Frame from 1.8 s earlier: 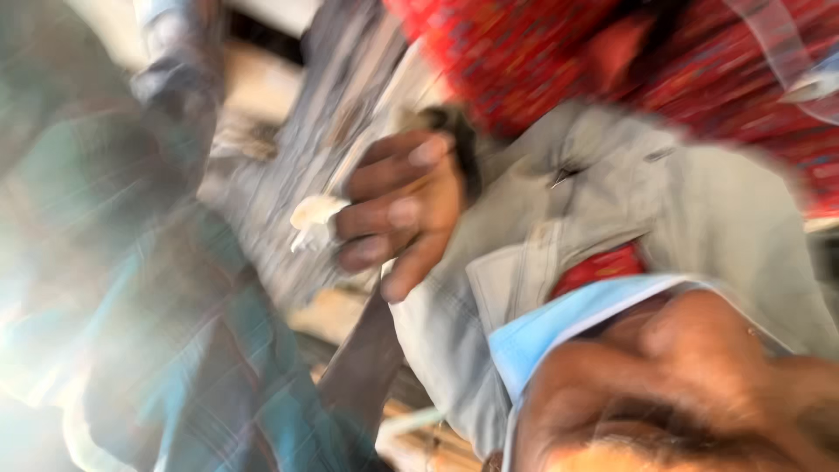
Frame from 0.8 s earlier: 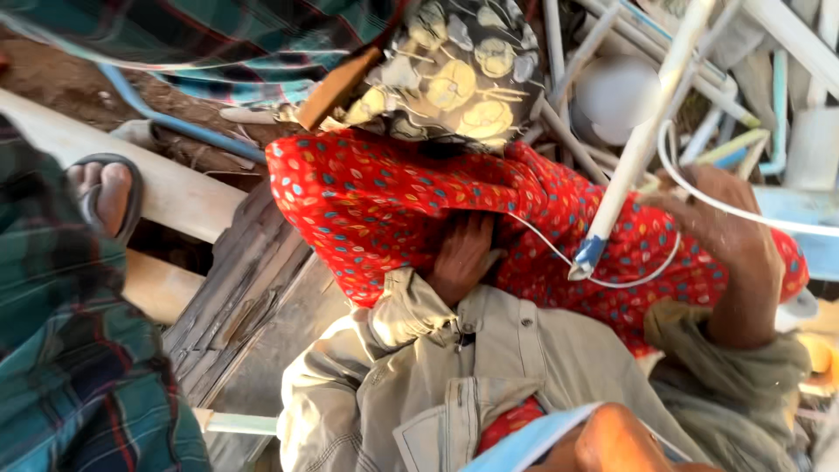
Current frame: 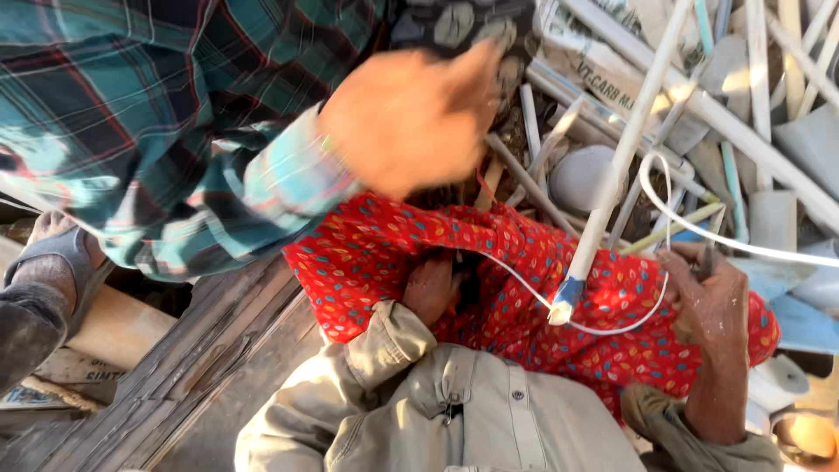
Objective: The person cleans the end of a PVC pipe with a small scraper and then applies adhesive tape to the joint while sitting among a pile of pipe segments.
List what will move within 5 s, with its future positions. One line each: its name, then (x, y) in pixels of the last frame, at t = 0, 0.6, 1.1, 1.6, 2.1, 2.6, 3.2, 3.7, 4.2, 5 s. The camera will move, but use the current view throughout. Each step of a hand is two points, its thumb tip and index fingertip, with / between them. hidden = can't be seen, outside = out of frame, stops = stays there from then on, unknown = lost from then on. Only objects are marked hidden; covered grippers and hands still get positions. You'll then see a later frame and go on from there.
small scraper knife with wooden handle: (701, 262) (639, 298) (576, 334) (528, 273) hidden hidden hidden (629, 321) (662, 310) (668, 300)
orange-red cloth piece: (451, 269) (451, 269) (451, 269) (451, 269) (451, 269) (451, 269) (451, 269) (451, 269) (493, 286) (379, 230)
white charging cable: (662, 288) (690, 311) (545, 309) (490, 266) (499, 243) (481, 239) (543, 269) (543, 269) (660, 296) (613, 298)
left hand: (464, 273)/(453, 253) (474, 256)/(462, 243) (501, 268)/(515, 243) (477, 245)/(479, 236) (426, 217)/(441, 217) (427, 225)/(435, 220) (380, 248)/(394, 248) (568, 297)/(558, 290) (468, 279)/(480, 253) unknown
right hand: (663, 255)/(665, 249) (683, 307)/(674, 310) (565, 277)/(560, 291) (510, 239)/(498, 242) (484, 260)/(485, 243) (476, 266)/(474, 232) (536, 310)/(540, 300) (624, 316)/(610, 312) (644, 301)/(640, 303) (603, 289)/(603, 291)

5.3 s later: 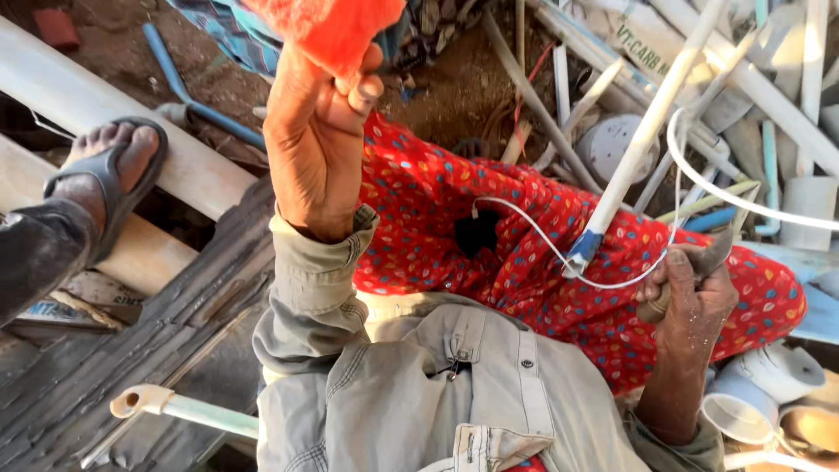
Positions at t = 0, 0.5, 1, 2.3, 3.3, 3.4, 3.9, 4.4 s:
long cream PVC pipe with blue-taped end: (655, 115) (655, 115) (655, 115) (655, 115) (655, 115) (655, 115) (655, 115) outside
small scraper knife with wooden handle: (692, 266) (704, 268) (703, 278) (719, 282) (726, 263) (724, 259) (763, 263) (723, 266)
white charging cable: (669, 243) (696, 238) (696, 250) (718, 254) (714, 205) (720, 199) (740, 220) (693, 241)
left hand: (302, 59)/(328, 24) (278, 60)/(291, 11) (324, 129)/(337, 112) (394, 132)/(409, 120) (470, 168)/(481, 174) (490, 173)/(498, 181) (551, 188)/(546, 181) (585, 256)/(561, 240)
right hand: (678, 253)/(673, 254) (680, 260)/(680, 256) (690, 262)/(686, 264) (691, 257)/(694, 256) (686, 250)/(687, 250) (691, 252)/(692, 252) (737, 255)/(723, 252) (776, 223)/(744, 205)

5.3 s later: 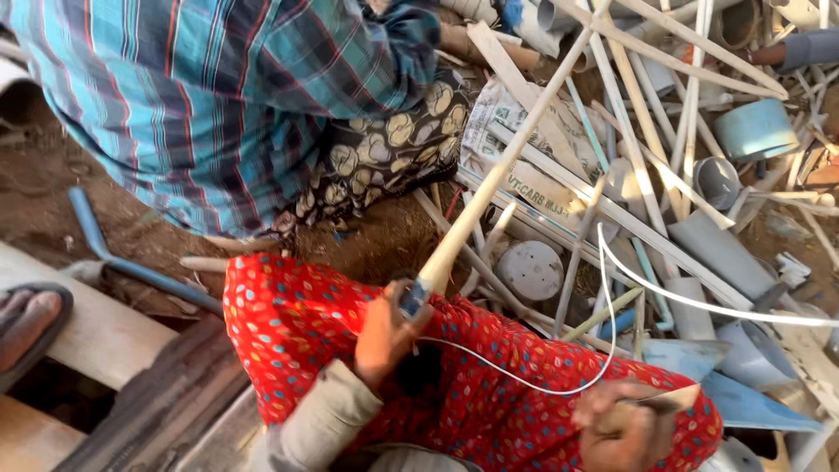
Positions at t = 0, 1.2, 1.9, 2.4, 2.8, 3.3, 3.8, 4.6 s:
long cream PVC pipe with blue-taped end: (511, 151) (414, 187) (476, 136) (528, 115) (536, 140) (468, 165) (545, 155) (606, 123)
small scraper knife with wooden handle: (649, 406) (385, 271) (390, 261) (470, 272) (536, 281) (624, 293) hidden hidden
black power bank: (419, 370) (419, 370) (419, 370) (419, 370) (419, 370) (419, 370) (397, 350) (370, 327)
left hand: (432, 301)/(417, 279) (355, 287)/(354, 263) (374, 288)/(365, 255) (435, 328)/(427, 300) (459, 330)/(447, 306) (429, 248)/(412, 223) (492, 284)/(471, 254) (373, 323)/(350, 307)
right hand: (624, 393)/(614, 379) (398, 286)/(396, 266) (402, 286)/(402, 269) (459, 263)/(458, 254) (467, 269)/(452, 267) (647, 254)/(640, 265) (530, 201)/(521, 209) (604, 184)/(591, 188)

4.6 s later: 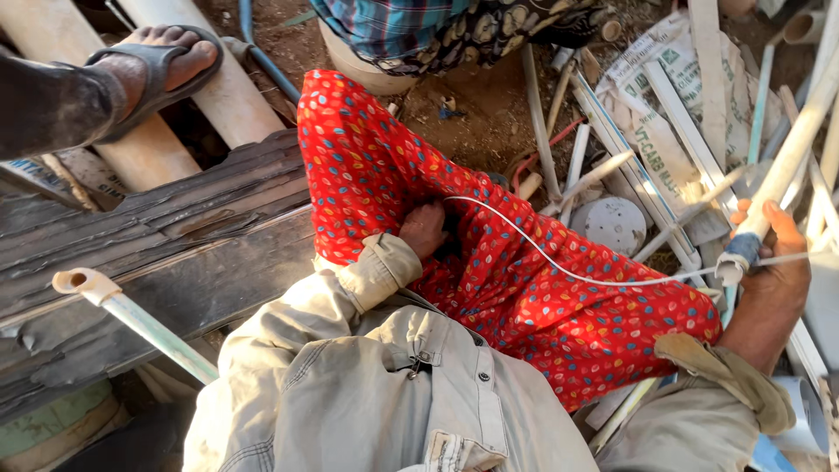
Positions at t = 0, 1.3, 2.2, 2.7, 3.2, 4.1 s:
long cream PVC pipe with blue-taped end: (794, 151) (753, 181) (743, 193) (755, 195) (751, 223) (798, 233)
black power bank: (448, 236) (457, 213) (438, 177) (473, 233) (476, 263) (490, 258)
white charging cable: (669, 278) (669, 278) (588, 232) (640, 237) (679, 315) (679, 315)
left hand: (450, 237)/(437, 213) (458, 223)/(453, 192) (418, 169)/(413, 124) (459, 226)/(463, 183) (468, 258)/(480, 231) (674, 196)/(664, 188)
right hand: (764, 205)/(743, 206) (730, 217)/(718, 218) (723, 227)/(712, 227) (722, 246)/(709, 246) (728, 262)/(711, 261) (769, 271)/(759, 264)

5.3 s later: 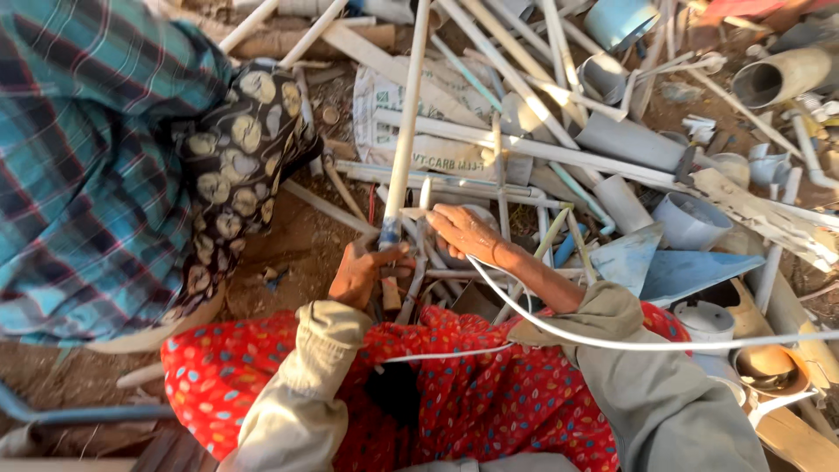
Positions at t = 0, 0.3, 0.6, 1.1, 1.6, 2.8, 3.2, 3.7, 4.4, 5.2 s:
long cream PVC pipe with blue-taped end: (410, 105) (424, 74) (428, 86) (429, 95) (408, 93) (420, 86) (430, 92) (430, 84) (432, 83) (424, 87)
small scraper knife with wooden handle: (422, 215) (417, 225) (415, 228) (403, 226) (408, 226) (423, 220) (428, 233) (414, 235) stops
left hand: (390, 249)/(396, 238) (403, 249)/(411, 241) (408, 251)/(410, 246) (409, 248)/(409, 241) (382, 247)/(388, 253) (407, 259)/(402, 249) (411, 263)/(408, 253) (405, 264)/(409, 260) (406, 262)/(403, 258) (407, 262)/(401, 254)
right hand: (431, 218)/(434, 233) (424, 223)/(430, 232) (429, 229)/(431, 225) (418, 227)/(421, 222) (416, 224)/(431, 248) (428, 226)/(437, 237) (426, 228)/(447, 235) (416, 231)/(443, 243) (411, 237)/(433, 252) (412, 237)/(428, 250)

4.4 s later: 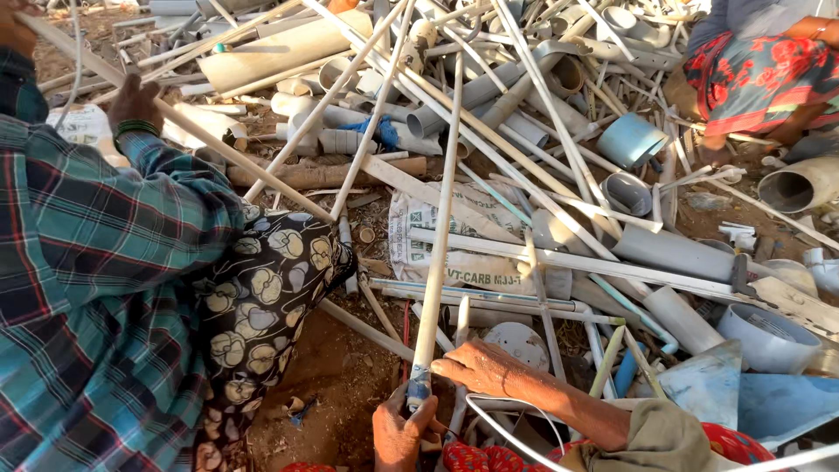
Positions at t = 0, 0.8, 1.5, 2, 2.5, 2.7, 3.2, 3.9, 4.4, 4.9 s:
long cream PVC pipe with blue-taped end: (443, 216) (436, 222) (431, 229) (438, 222) (446, 238) (444, 241) (449, 242) (450, 247) (451, 260) (446, 268)
small scraper knife with wooden handle: (437, 368) (432, 369) (439, 379) (442, 364) (486, 370) (484, 370) (486, 367) (461, 348) (465, 349) (488, 378)
left hand: (430, 395)/(427, 388) (431, 398)/(424, 386) (434, 411)/(438, 398) (440, 404)/(436, 381) (456, 400)/(457, 392) (449, 388)/(464, 413) (448, 357)/(448, 376) (452, 374)/(448, 391) (446, 382)/(448, 389) (444, 384)/(448, 384)
right hand: (434, 367)/(458, 381) (434, 368)/(452, 379) (438, 376)/(467, 388) (447, 363)/(447, 363) (451, 330)/(454, 348) (452, 328)/(454, 352) (448, 330)/(455, 349) (448, 352)/(458, 368) (448, 351)/(462, 366) (447, 349)/(456, 370)

